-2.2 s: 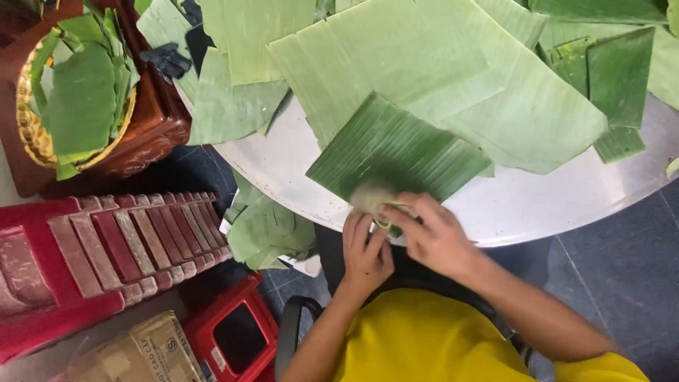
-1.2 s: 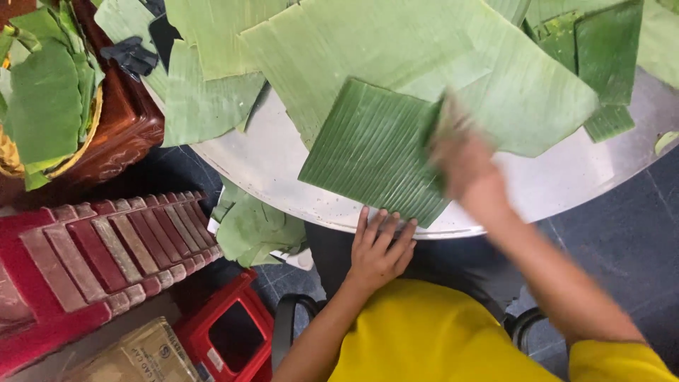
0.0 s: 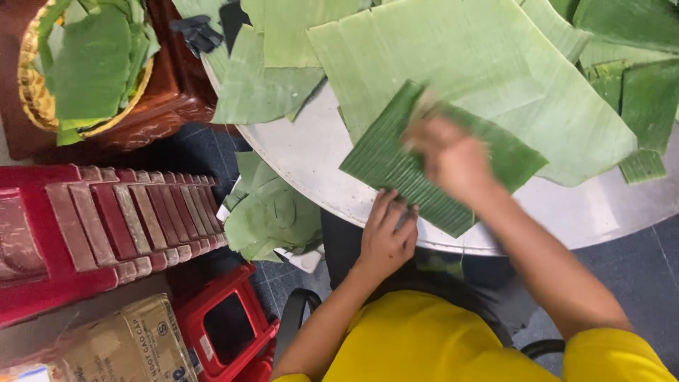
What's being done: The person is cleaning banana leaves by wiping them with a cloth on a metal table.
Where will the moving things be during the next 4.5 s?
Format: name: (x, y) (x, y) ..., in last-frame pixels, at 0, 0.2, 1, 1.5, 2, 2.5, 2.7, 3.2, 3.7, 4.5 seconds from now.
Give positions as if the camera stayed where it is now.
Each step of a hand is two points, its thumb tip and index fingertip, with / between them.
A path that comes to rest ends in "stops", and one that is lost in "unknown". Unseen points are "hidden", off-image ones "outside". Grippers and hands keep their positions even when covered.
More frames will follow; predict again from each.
grey cloth with green trim: (422, 110) (369, 131) (545, 123) (542, 124) (551, 121) (558, 123) (558, 121) (583, 128) outside (406, 199)
small dark green banana leaf piece: (440, 159) (440, 160) (442, 164) (300, 194) (259, 201) (262, 200) stops
large squarish banana leaf piece: (422, 58) (422, 58) (422, 58) (422, 58) (422, 58) (422, 58) (457, 75) (448, 155) (440, 124) (425, 117)
left hand: (413, 216)/(418, 208) (412, 217)/(418, 209) (389, 183)/(352, 154) (249, 232)/(226, 220) (259, 226)/(257, 210) (361, 63)/(358, 22) (376, 60)/(367, 17) (361, 167)/(359, 156) (408, 194)/(401, 165) (422, 239)/(427, 232)
right hand: (420, 164)/(413, 147) (393, 145)/(382, 140) (573, 113)/(569, 100) (565, 127)/(563, 107) (570, 126)/(570, 104) (575, 135)/(577, 112) (568, 136)/(572, 114) (617, 138)/(624, 113) outside (429, 213)/(415, 208)

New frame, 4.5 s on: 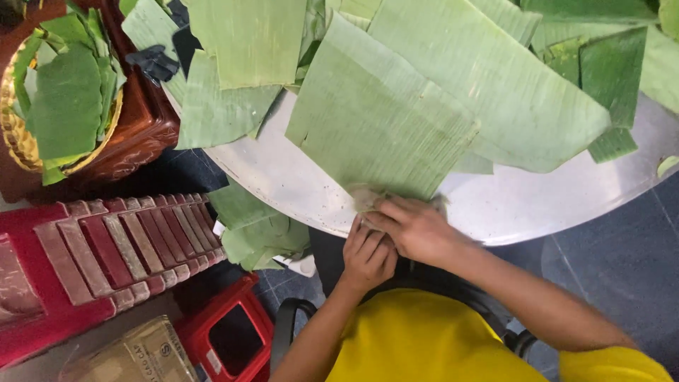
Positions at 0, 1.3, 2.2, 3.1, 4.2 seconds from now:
grey cloth with green trim: (373, 202) (378, 94) (346, 167) (335, 141) (531, 163)
large squarish banana leaf piece: (380, 119) (389, 158) (420, 176) (418, 174) (414, 180)
left hand: (391, 240)/(396, 233) (388, 242)/(392, 234) (358, 223)/(352, 223) (358, 226)/(357, 219) (385, 242)/(389, 232)
right hand: (398, 213)/(384, 209) (374, 139)/(364, 125) (353, 174)/(338, 169) (354, 157)/(347, 149) (569, 191)/(556, 163)

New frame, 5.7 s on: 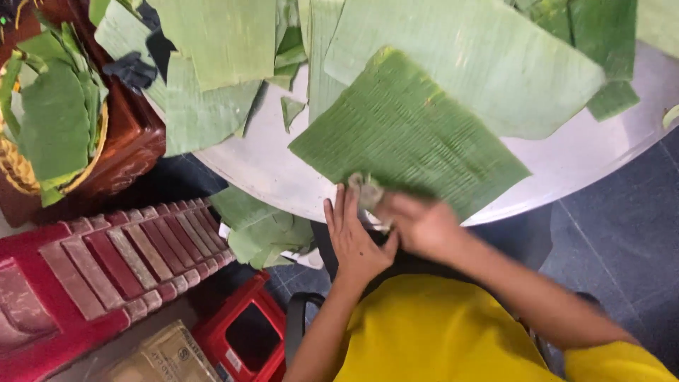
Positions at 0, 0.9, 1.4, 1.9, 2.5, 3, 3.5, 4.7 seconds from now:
grey cloth with green trim: (368, 197) (370, 179) (388, 160) (382, 84) (318, 118) (298, 125) (317, 157) (575, 92)
large squarish banana leaf piece: (408, 138) (400, 136) (400, 139) (402, 145) (404, 143) (406, 141) (414, 139) (390, 102)
left hand: (394, 227)/(357, 193) (381, 215)/(361, 191) (386, 215)/(363, 194) (363, 204)/(362, 202) (350, 196)/(339, 179) (340, 191)/(332, 178) (353, 192)/(299, 156) (307, 158)/(301, 153)
right hand: (394, 214)/(384, 208) (393, 199)/(385, 200) (414, 176)/(407, 174) (377, 133)/(373, 130) (343, 135)/(332, 131) (327, 141)/(312, 133) (348, 178)/(347, 171) (594, 139)/(588, 112)

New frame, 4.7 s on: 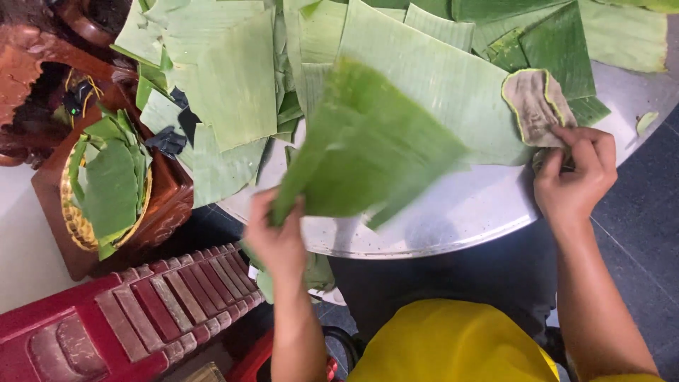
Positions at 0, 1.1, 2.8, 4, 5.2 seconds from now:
grey cloth with green trim: (538, 111) (411, 137) (590, 117) (555, 90) (430, 143)
large squarish banana leaf piece: (366, 143) (366, 163) (248, 258) hidden (272, 247)
long tapered banana leaf piece: (430, 85) (430, 85) (430, 85) (344, 154) (341, 172)
left hand: (302, 198)/(295, 195) (392, 261)/(390, 255) (258, 299)/(253, 297) (267, 245)/(260, 231) (400, 260)/(401, 258)
right hand: (566, 151)/(554, 128) (438, 164)/(426, 160) (621, 87)/(607, 85) (540, 118)/(554, 80) (432, 162)/(434, 165)

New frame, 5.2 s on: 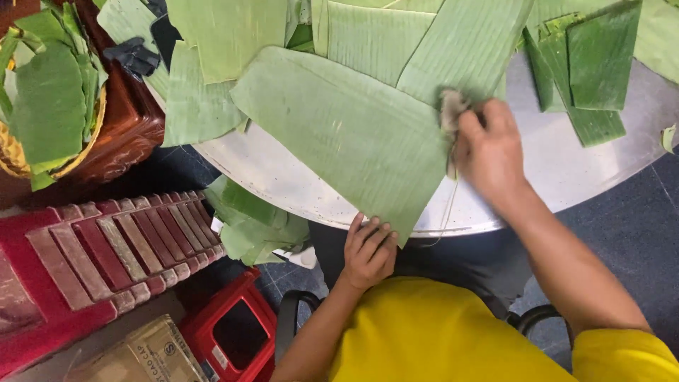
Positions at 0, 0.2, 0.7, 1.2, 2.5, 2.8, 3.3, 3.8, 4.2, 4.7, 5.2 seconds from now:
grey cloth with green trim: (453, 119) (368, 210) (357, 180) (399, 185) (400, 148) (390, 96) (322, 170) (277, 124) (423, 63) (537, 90) (431, 110)
long tapered banana leaf piece: (348, 133) (350, 129) (359, 127) (350, 120) (391, 162) (394, 162) (400, 158) (404, 163) (391, 163) (420, 166) (394, 146)
left hand: (395, 238)/(397, 236) (389, 236)/(391, 239) (389, 237)/(390, 241) (425, 248)/(397, 214) (371, 224)/(363, 215) (367, 220)/(361, 215) (361, 218)/(358, 216) (357, 220)/(355, 219) (400, 257)/(415, 236) (287, 158)/(264, 141) (314, 175)/(292, 155)
right hand: (450, 140)/(451, 144) (381, 216)/(380, 217) (367, 185)/(365, 179) (413, 166)/(415, 151) (389, 187)/(387, 184) (366, 140)/(368, 141) (319, 178)/(311, 177) (276, 141)/(267, 138) (471, 54)/(459, 39) (592, 82)/(586, 76) (474, 103)/(469, 108)

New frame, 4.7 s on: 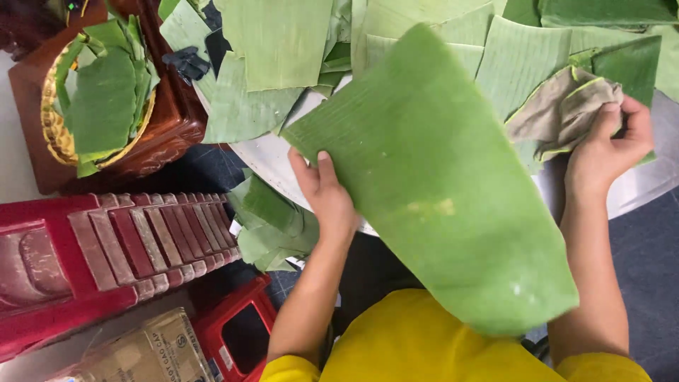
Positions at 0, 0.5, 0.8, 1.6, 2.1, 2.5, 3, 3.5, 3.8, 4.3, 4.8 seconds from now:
grey cloth with green trim: (560, 111) (457, 122) (373, 95) (339, 134) (350, 152) (378, 175) (420, 135) (438, 145) (406, 165) (471, 214) (540, 180)
long tapered banana leaf piece: (440, 180) (411, 158) (421, 147) (421, 143) (421, 151) (416, 156) (416, 144) (417, 147) (418, 143) (419, 147) (427, 152)
left hand: (320, 158)/(299, 142) (340, 178)/(322, 158) (348, 177)/(309, 144) (353, 180)/(300, 140) (326, 172)/(317, 148) (348, 181)/(316, 146) (396, 190)/(369, 142) (405, 201)/(377, 143) (398, 214)/(370, 141) (402, 180)/(394, 145) (414, 186)/(407, 153)
right hand: (614, 105)/(609, 100) (499, 117)/(494, 121) (349, 138)/(359, 140) (335, 145)/(330, 142) (346, 176)/(335, 166) (384, 187)/(374, 176) (411, 156)/(406, 144) (414, 162)/(411, 155) (387, 193)/(379, 196) (481, 224)/(460, 217) (527, 198)/(521, 183)

